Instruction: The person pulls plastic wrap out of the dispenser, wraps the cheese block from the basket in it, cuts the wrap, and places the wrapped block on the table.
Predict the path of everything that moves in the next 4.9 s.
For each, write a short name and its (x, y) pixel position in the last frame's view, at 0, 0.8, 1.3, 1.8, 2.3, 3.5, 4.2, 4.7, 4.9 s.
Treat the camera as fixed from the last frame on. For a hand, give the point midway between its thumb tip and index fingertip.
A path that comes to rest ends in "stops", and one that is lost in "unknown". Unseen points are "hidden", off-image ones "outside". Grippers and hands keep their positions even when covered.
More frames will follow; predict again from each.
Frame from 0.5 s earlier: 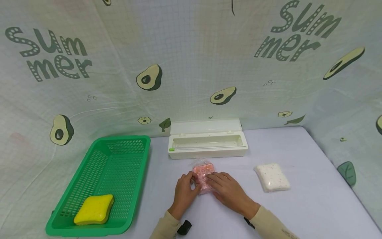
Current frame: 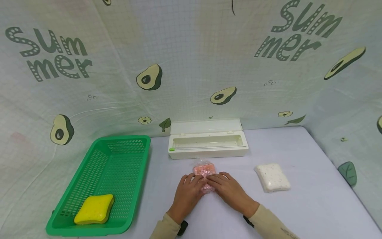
pink cheese block in plastic wrap: (205, 177) (207, 183) (208, 183) (208, 185) (207, 186) (208, 191) stops
left hand: (207, 191) (206, 197) (205, 185) (199, 173) (198, 171) (206, 186) (207, 194) (209, 197) (209, 198)
right hand: (212, 187) (213, 197) (213, 191) (214, 167) (212, 168) (218, 186) (215, 195) stops

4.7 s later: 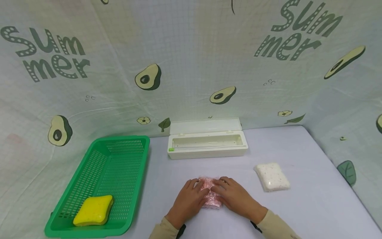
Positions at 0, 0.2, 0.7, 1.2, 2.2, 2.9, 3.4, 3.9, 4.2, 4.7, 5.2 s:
pink cheese block in plastic wrap: (210, 193) (210, 192) (210, 191) (214, 194) (217, 197) (218, 196) (227, 181) (234, 174) stops
left hand: (208, 197) (209, 199) (209, 200) (210, 189) (207, 188) (215, 199) (223, 184) (230, 176) (229, 177) (197, 154) (191, 149)
right hand: (215, 196) (216, 198) (218, 198) (219, 186) (224, 190) (226, 199) (236, 183) (243, 176) (243, 176) (236, 157) (230, 146)

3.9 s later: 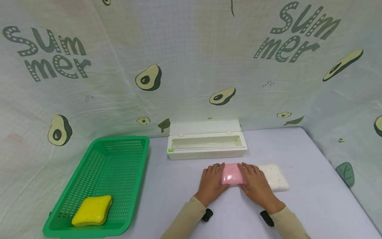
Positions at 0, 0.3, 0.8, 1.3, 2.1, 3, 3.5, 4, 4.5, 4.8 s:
left hand: (229, 176) (228, 177) (197, 154) (190, 149) (189, 150) (184, 147) (181, 149) (181, 148) (183, 143) (185, 143)
right hand: (242, 177) (242, 177) (235, 158) (229, 147) (232, 148) (234, 146) (236, 147) (237, 146) (237, 142) (239, 141)

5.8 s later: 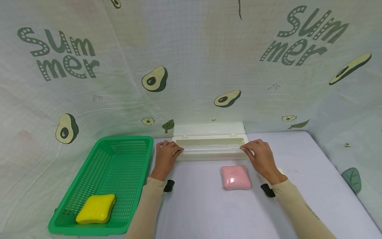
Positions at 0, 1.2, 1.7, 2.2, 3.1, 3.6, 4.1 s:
left hand: (183, 152) (180, 150) (180, 150) (179, 149) (177, 146) stops
right hand: (245, 150) (248, 148) (251, 147) (253, 147) (257, 143) (259, 143) (261, 142)

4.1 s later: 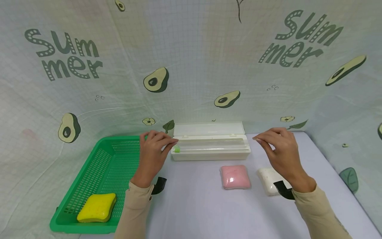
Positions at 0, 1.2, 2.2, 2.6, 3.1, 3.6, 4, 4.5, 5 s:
clear plastic wrap sheet: (214, 143) (214, 144) (214, 145) (214, 145) (214, 146) (213, 154) (212, 165) (212, 174) (212, 178)
left hand: (176, 143) (175, 145) (174, 146) (174, 146) (173, 148) (176, 156) (175, 174) (176, 196) (179, 206)
right hand: (260, 141) (263, 144) (263, 146) (263, 147) (264, 149) (256, 169) (253, 184) (252, 201) (253, 206)

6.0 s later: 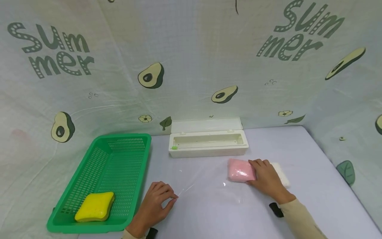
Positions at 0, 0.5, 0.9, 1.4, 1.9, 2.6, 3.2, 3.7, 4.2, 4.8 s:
pink cheese block in plastic wrap: (242, 171) (262, 169) stops
white speckled cheese block: (277, 175) (291, 178) stops
clear plastic wrap sheet: (206, 175) (207, 175) (206, 175) (207, 176) (207, 176) (207, 176) (212, 175) (214, 167) (214, 159) (214, 176)
left hand: (176, 202) (177, 202) (177, 203) (177, 206) (179, 203) (179, 204) (178, 205) (175, 189) (173, 178) (177, 206)
right hand: (251, 173) (269, 173) (232, 203) (239, 205) (238, 201) (239, 199) (258, 199) (267, 177) (273, 166) (268, 196)

